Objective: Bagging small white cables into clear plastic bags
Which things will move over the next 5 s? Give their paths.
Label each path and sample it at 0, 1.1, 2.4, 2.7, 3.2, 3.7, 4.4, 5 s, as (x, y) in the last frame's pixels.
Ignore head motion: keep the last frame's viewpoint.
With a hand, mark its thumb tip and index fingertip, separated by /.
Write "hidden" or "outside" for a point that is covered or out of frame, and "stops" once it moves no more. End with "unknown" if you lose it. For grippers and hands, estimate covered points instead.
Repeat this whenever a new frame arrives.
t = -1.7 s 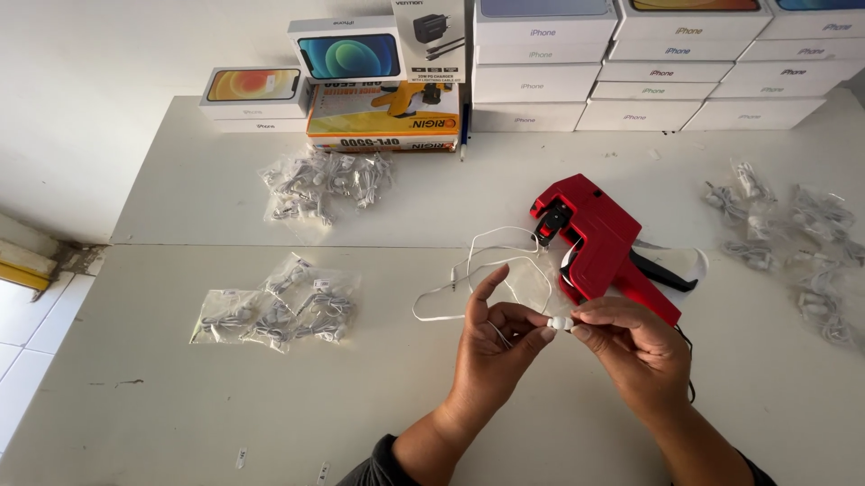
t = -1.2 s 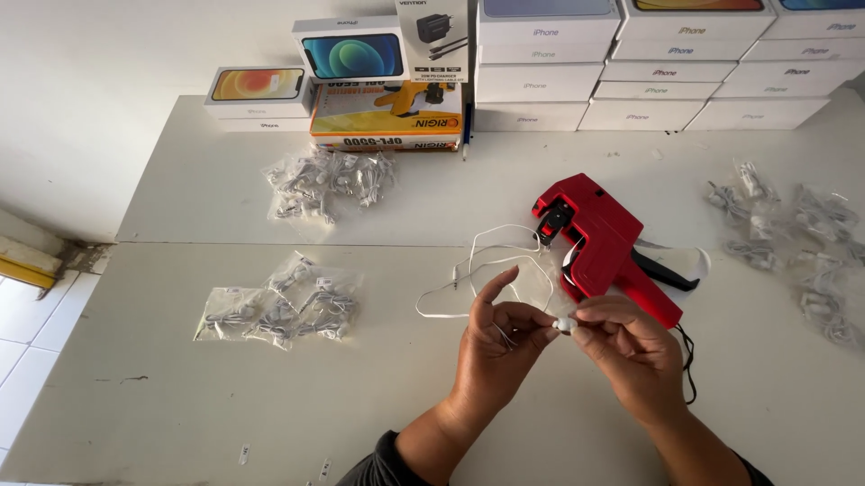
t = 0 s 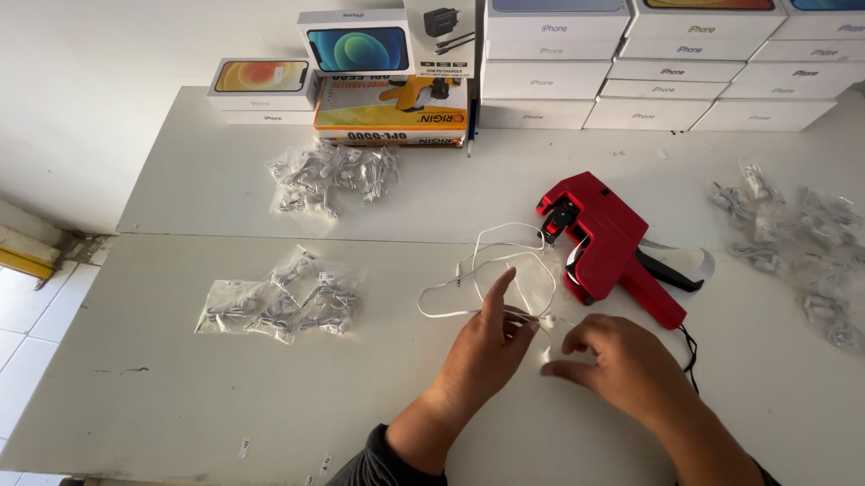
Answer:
white wired earphones: (511, 283) (515, 286) (534, 288) (538, 300) (525, 315) (528, 318) (532, 323) (539, 321)
left hand: (531, 327)/(513, 273) (552, 326)/(517, 260) (492, 309)/(468, 267) (471, 283)/(472, 250) (500, 289)/(496, 262) (553, 333)/(543, 292) (550, 328)/(533, 317) (539, 320)/(521, 274)
right hand: (542, 372)/(569, 354) (580, 334)/(579, 314) (630, 322)/(621, 320) (637, 314)/(633, 324) (564, 336)/(573, 308) (581, 329)/(574, 322) (579, 333)/(578, 325) (574, 333)/(570, 322)

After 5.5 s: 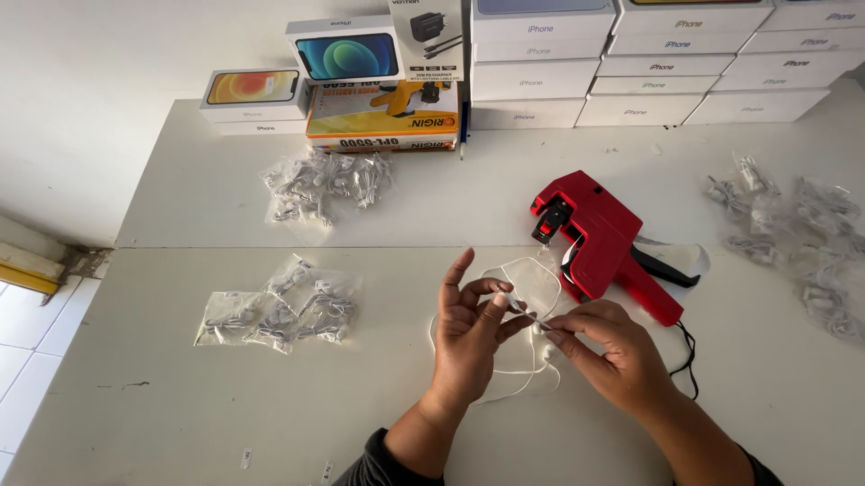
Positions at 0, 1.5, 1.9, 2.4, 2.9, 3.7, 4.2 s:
white wired earphones: (524, 319) (534, 325) stops
left hand: (501, 296)/(474, 254) (538, 327)/(549, 305) (554, 338)/(553, 327) (548, 331)/(539, 320) (547, 331)/(542, 317) (548, 339)/(539, 328) (545, 322)/(545, 318)
right hand: (556, 339)/(549, 324) (571, 334)/(570, 322) (580, 325)/(570, 311) (565, 343)/(555, 318) (558, 345)/(560, 327) (557, 346)/(563, 309) (555, 347)/(558, 314)

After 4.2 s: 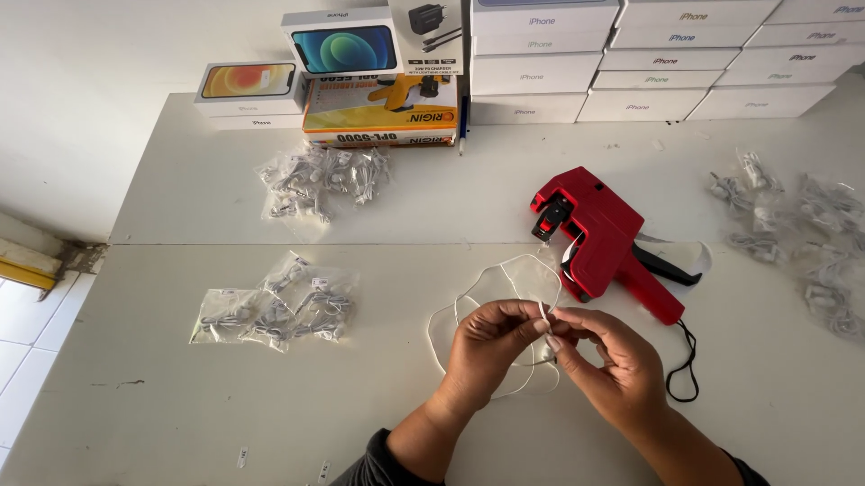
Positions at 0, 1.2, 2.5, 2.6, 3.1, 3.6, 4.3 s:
white wired earphones: (541, 321) (543, 325) (551, 332) (554, 332) (556, 334) (554, 334) (549, 331)
left hand: (545, 321)/(546, 317) (547, 337)/(548, 315) (553, 347)/(559, 329) (552, 350)/(559, 330) (554, 349)/(543, 325) (553, 344)/(542, 313) (549, 338)/(546, 326)
right hand: (556, 347)/(559, 313) (580, 333)/(587, 301) (587, 326)/(582, 326) (579, 332)/(585, 330) (573, 333)/(579, 335) (575, 334)/(573, 324) (570, 330)/(558, 333)

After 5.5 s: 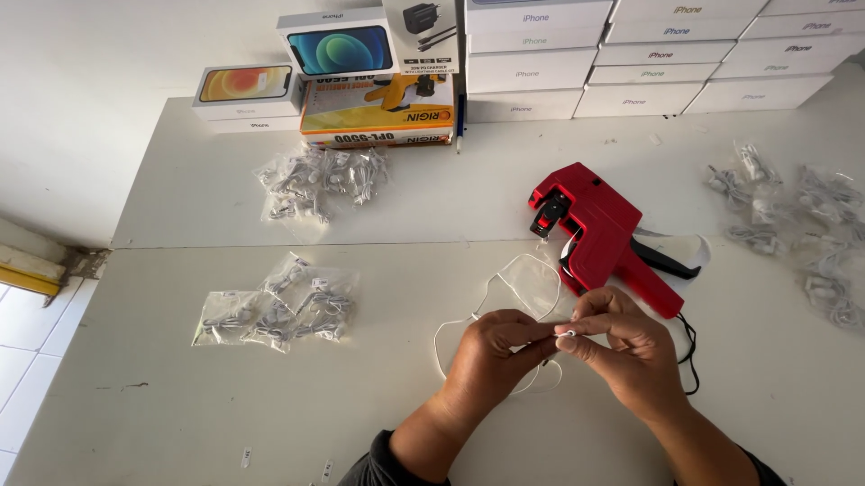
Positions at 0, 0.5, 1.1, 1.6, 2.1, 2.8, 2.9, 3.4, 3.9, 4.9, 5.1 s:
white wired earphones: (549, 329) (551, 328) (529, 322) (526, 336) (546, 333) (548, 335) (550, 335) (548, 334) (547, 338) (528, 316) (525, 323)
left hand: (556, 343)/(566, 331) (563, 349)/(569, 340) (538, 329)/(543, 323) (507, 305)/(504, 314) (536, 316)/(537, 314) (549, 333)/(550, 320) (553, 335)/(556, 325) (547, 330)/(554, 320) (548, 331)/(550, 316) (491, 288)/(500, 288) (497, 291)/(504, 289)
right hand: (563, 345)/(563, 329) (566, 337)/(567, 324) (550, 357)/(538, 299) (552, 350)/(549, 357) (570, 337)/(563, 321) (564, 330)/(566, 319) (566, 326)/(568, 313) (569, 327)/(568, 288) (561, 336)/(566, 319) (606, 288)/(596, 280) (557, 352)/(562, 284)

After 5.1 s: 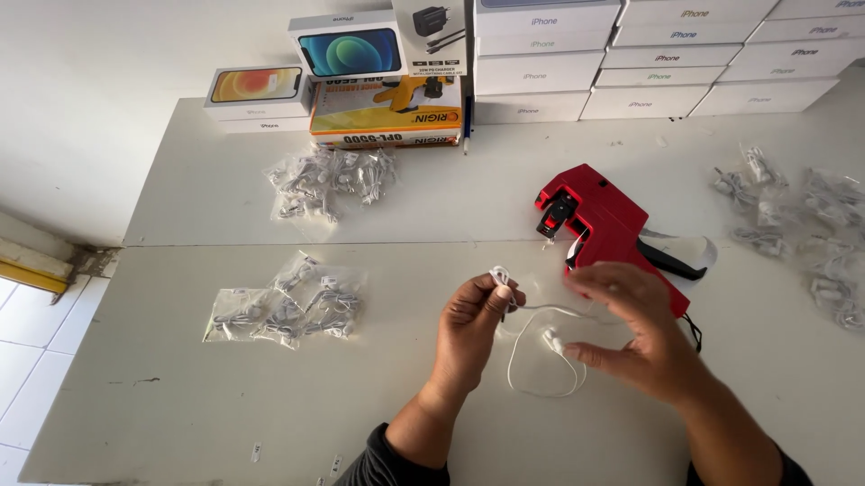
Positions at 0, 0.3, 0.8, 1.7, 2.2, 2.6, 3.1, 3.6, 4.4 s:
white wired earphones: (532, 321) (535, 329) (537, 323) (545, 316) (547, 317) (539, 311) (543, 312) (543, 322) (550, 345)
left hand: (505, 289)/(512, 288) (522, 296)/(527, 293) (522, 294)/(525, 292) (536, 304)/(529, 292) (543, 306)/(535, 295) (524, 294)/(523, 286) (544, 301)/(540, 293) (545, 315)/(536, 304) (561, 342)/(558, 336)
right hand: (565, 350)/(570, 282) (544, 331)/(545, 321) (561, 291)/(557, 287) (551, 302)/(553, 291) (552, 304)/(558, 291) (559, 303)/(562, 276) (552, 302)/(550, 284) (545, 323)/(560, 277) (546, 328)/(547, 320)

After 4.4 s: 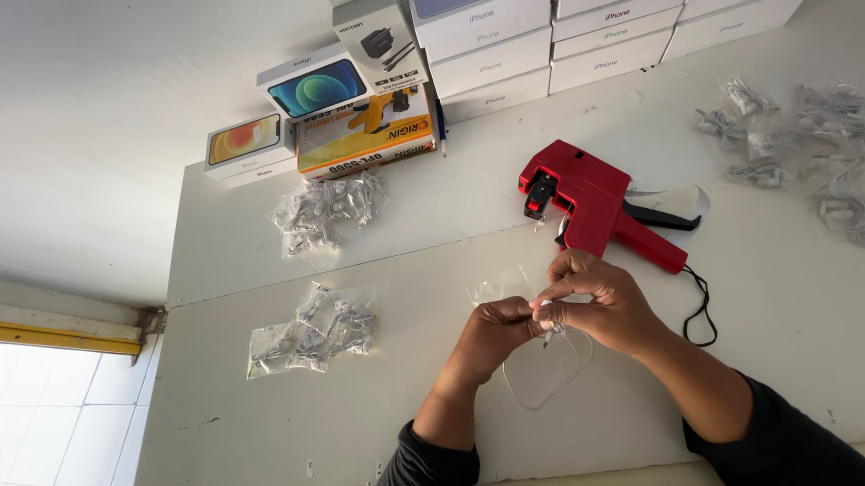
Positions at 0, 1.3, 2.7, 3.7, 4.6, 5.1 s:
white wired earphones: (546, 327) (531, 310) (507, 309) (541, 310) (545, 318) (550, 328)
left hand: (557, 321)/(555, 316) (499, 285)/(502, 282) (481, 282)/(485, 276) (535, 302)/(527, 290) (541, 310)/(542, 300) (554, 315)/(551, 328)
right hand: (536, 313)/(536, 304) (578, 314)/(563, 315) (521, 323)/(517, 311) (547, 299)/(547, 289) (540, 311)/(547, 298) (543, 306)/(543, 305)

